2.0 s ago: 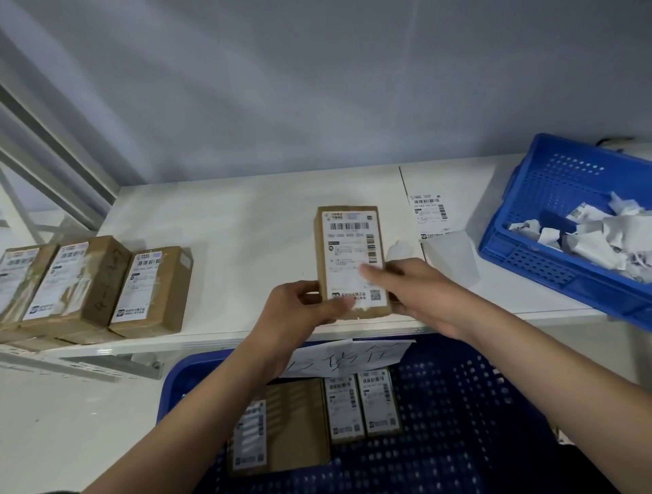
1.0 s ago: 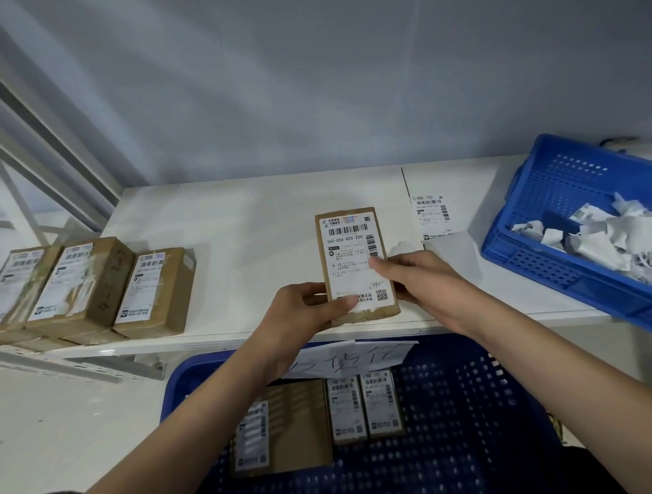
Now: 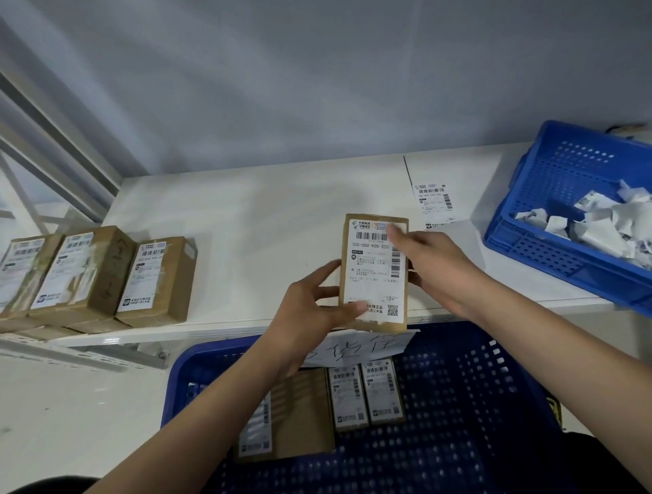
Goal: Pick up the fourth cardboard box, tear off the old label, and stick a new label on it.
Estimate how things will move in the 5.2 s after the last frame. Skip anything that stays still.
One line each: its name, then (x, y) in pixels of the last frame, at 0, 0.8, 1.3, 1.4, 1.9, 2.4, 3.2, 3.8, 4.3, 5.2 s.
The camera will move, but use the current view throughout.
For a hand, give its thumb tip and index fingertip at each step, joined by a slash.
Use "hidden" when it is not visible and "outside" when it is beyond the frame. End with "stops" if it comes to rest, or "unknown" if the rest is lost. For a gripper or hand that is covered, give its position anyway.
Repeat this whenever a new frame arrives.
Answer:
small cardboard box with wide white label: (374, 272) (395, 318) (422, 400) (424, 404) (434, 390) (423, 392) (414, 390) (419, 393) stops
left hand: (368, 304)/(350, 257) (376, 344)/(362, 302) (410, 437)/(406, 396) (417, 439)/(409, 399) (428, 411)/(413, 385) (404, 409)/(407, 399) (381, 410)/(383, 373) (376, 417)/(384, 376) (372, 415)/(381, 377) (366, 430)/(382, 393)
right hand: (384, 224)/(376, 244) (398, 325)/(402, 317) (429, 420)/(438, 412) (431, 421)/(441, 414) (436, 398)/(445, 390) (413, 392)/(422, 384) (409, 420)/(403, 365) (418, 417)/(402, 362) (412, 410)/(402, 359) (417, 426)/(405, 376)

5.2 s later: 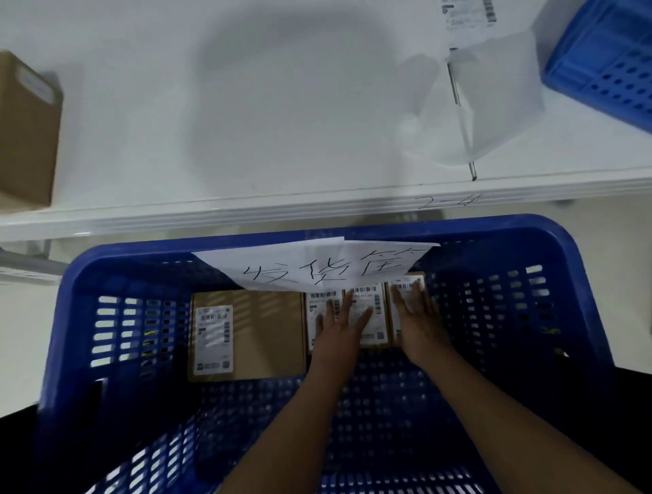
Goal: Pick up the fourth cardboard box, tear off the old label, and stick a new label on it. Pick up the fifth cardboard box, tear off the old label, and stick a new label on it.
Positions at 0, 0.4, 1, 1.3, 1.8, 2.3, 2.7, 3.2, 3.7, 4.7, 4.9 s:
small taped cardboard box with handwriting: (24, 132) (24, 132) (24, 132) (24, 132) (7, 125) (42, 119) (16, 44) (222, 76) (371, 157) (356, 234) (352, 243)
old white shipping label: outside outside outside outside outside outside outside (173, 28) (361, 140) (332, 227) (333, 237)
left hand: (345, 342)/(366, 302) (340, 327)/(327, 291) (100, 249)/(86, 203) outside outside outside outside (129, 129)/(74, 21) (338, 232)/(289, 62) (326, 186)/(338, 108) (321, 197)/(336, 120)
right hand: (403, 336)/(393, 284) (376, 322)/(384, 284) (199, 252)/(223, 214) outside outside outside outside (31, 209)/outside (431, 136)/(399, 150) (406, 117)/(394, 126) (401, 109)/(393, 112)

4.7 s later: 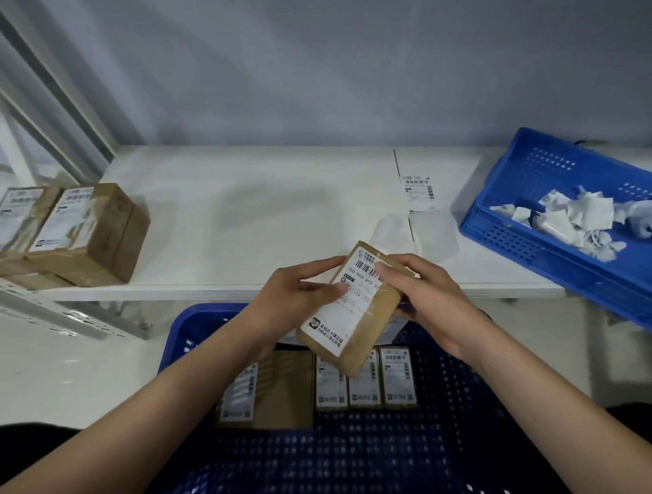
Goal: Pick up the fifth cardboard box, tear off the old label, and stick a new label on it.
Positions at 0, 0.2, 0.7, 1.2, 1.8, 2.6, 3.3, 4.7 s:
small taped cardboard box with handwriting: (354, 308) (351, 313) (352, 305) (349, 310) (350, 313) (349, 320) (350, 320) (343, 294)
old white shipping label: (344, 301) (344, 307) (346, 301) (345, 305) (345, 310) (345, 320) (345, 320) (351, 305)
left hand: (345, 285)/(350, 257) (343, 289)/(350, 261) (343, 284)/(347, 254) (345, 286)/(344, 255) (345, 290)/(343, 258) (350, 299)/(348, 261) (351, 302)/(348, 265) (354, 299)/(325, 243)
right hand: (374, 264)/(372, 263) (372, 261)/(371, 259) (363, 282)/(366, 240) (353, 281)/(358, 249) (354, 283)/(357, 255) (366, 273)/(370, 274) (370, 270)/(371, 274) (351, 272)/(373, 256)

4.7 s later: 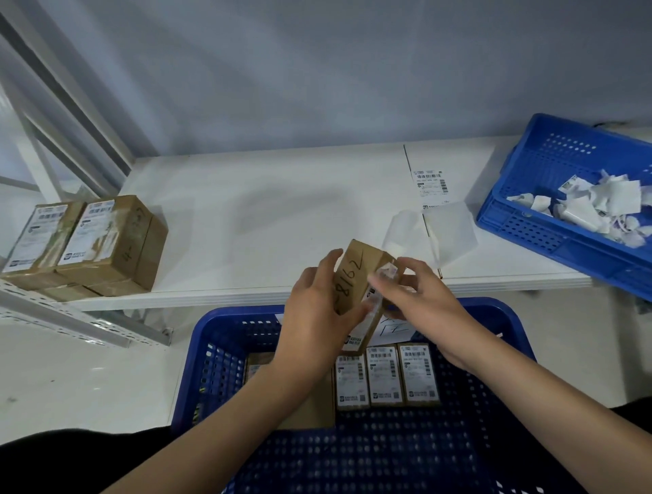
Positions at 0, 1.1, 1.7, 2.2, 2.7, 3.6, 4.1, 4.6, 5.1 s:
small taped cardboard box with handwriting: (362, 293) (360, 296) (366, 287) (370, 276) (368, 275) (364, 273) (354, 270) (362, 276) (365, 271)
old white shipping label: (371, 304) (368, 280) (373, 273) (380, 266) (386, 267) (385, 270) (380, 268) (386, 274) (390, 268)
left hand: (372, 298)/(340, 243) (366, 320)/(347, 242) (369, 316)/(364, 254) (371, 310)/(364, 251) (373, 311)/(368, 251) (368, 311)/(366, 249) (359, 310)/(362, 251) (364, 319)/(370, 263) (365, 311)/(363, 254)
right hand: (369, 270)/(389, 253) (369, 299)/(371, 291) (378, 279)/(375, 283) (387, 268)/(384, 272) (396, 265)/(391, 270) (396, 263)/(381, 259) (381, 270)/(369, 259) (379, 269)/(381, 274) (392, 262)/(391, 265)

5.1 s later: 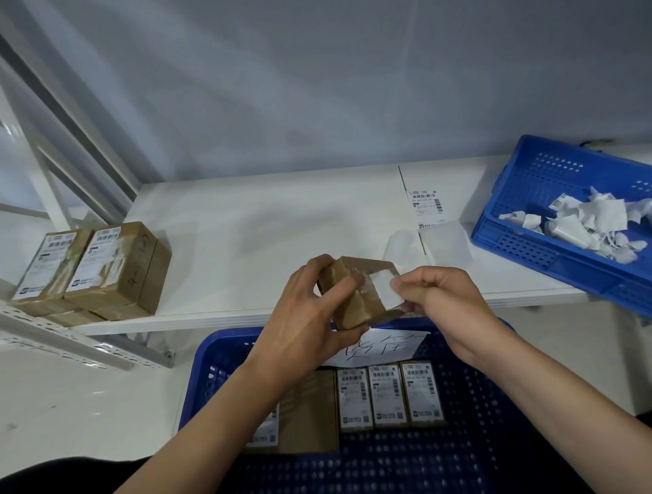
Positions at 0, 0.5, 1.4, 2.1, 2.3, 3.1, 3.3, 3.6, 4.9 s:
small taped cardboard box with handwriting: (362, 292) (360, 293) (370, 292) (352, 316) (355, 322) (352, 323) (355, 318) (359, 314) (351, 296)
old white shipping label: (386, 289) (381, 286) (384, 293) (360, 335) (362, 340) (359, 338) (361, 331) (364, 326) (353, 313)
left hand: (363, 332)/(359, 277) (353, 325)/(346, 269) (346, 280)/(328, 260) (346, 284)/(322, 270) (349, 286)/(325, 273) (340, 276)/(318, 277) (340, 269)/(320, 275) (338, 266)/(321, 276) (334, 269)/(316, 259)
right hand: (388, 283)/(388, 286) (399, 280)/(391, 283) (359, 321)/(391, 277) (363, 312)/(356, 298) (364, 311)/(360, 302) (363, 306)/(358, 307) (366, 301)/(362, 302) (368, 303)/(362, 296) (382, 291)/(374, 252)

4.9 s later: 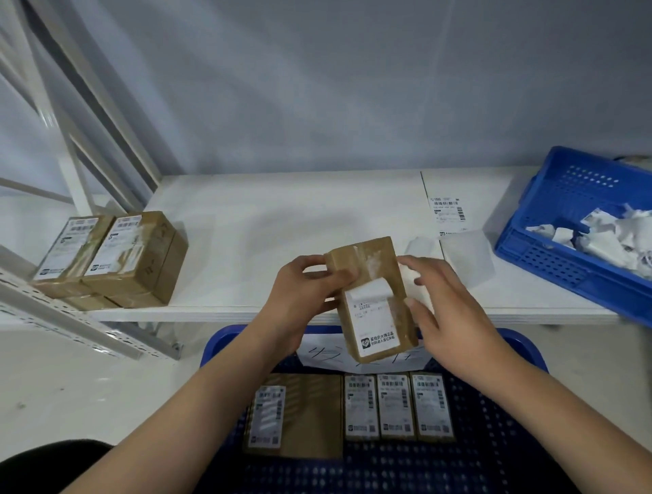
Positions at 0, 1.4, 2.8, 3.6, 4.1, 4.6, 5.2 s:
small taped cardboard box with handwriting: (371, 299) (361, 314) (354, 303) (384, 272) (367, 294) (370, 308) (365, 305)
old white shipping label: (372, 318) (364, 332) (361, 325) (382, 290) (371, 317) (381, 334) (375, 329)
left hand: (355, 270)/(335, 259) (362, 269)/(335, 261) (342, 262)/(312, 261) (351, 270)/(356, 276) (357, 280)/(344, 281) (370, 294)/(344, 289) (362, 282)/(345, 288)
right hand: (403, 297)/(398, 256) (385, 309)/(379, 297) (382, 316)/(373, 308) (403, 281)/(399, 268) (405, 289)/(408, 263) (381, 319)/(372, 306) (382, 312)/(371, 307)

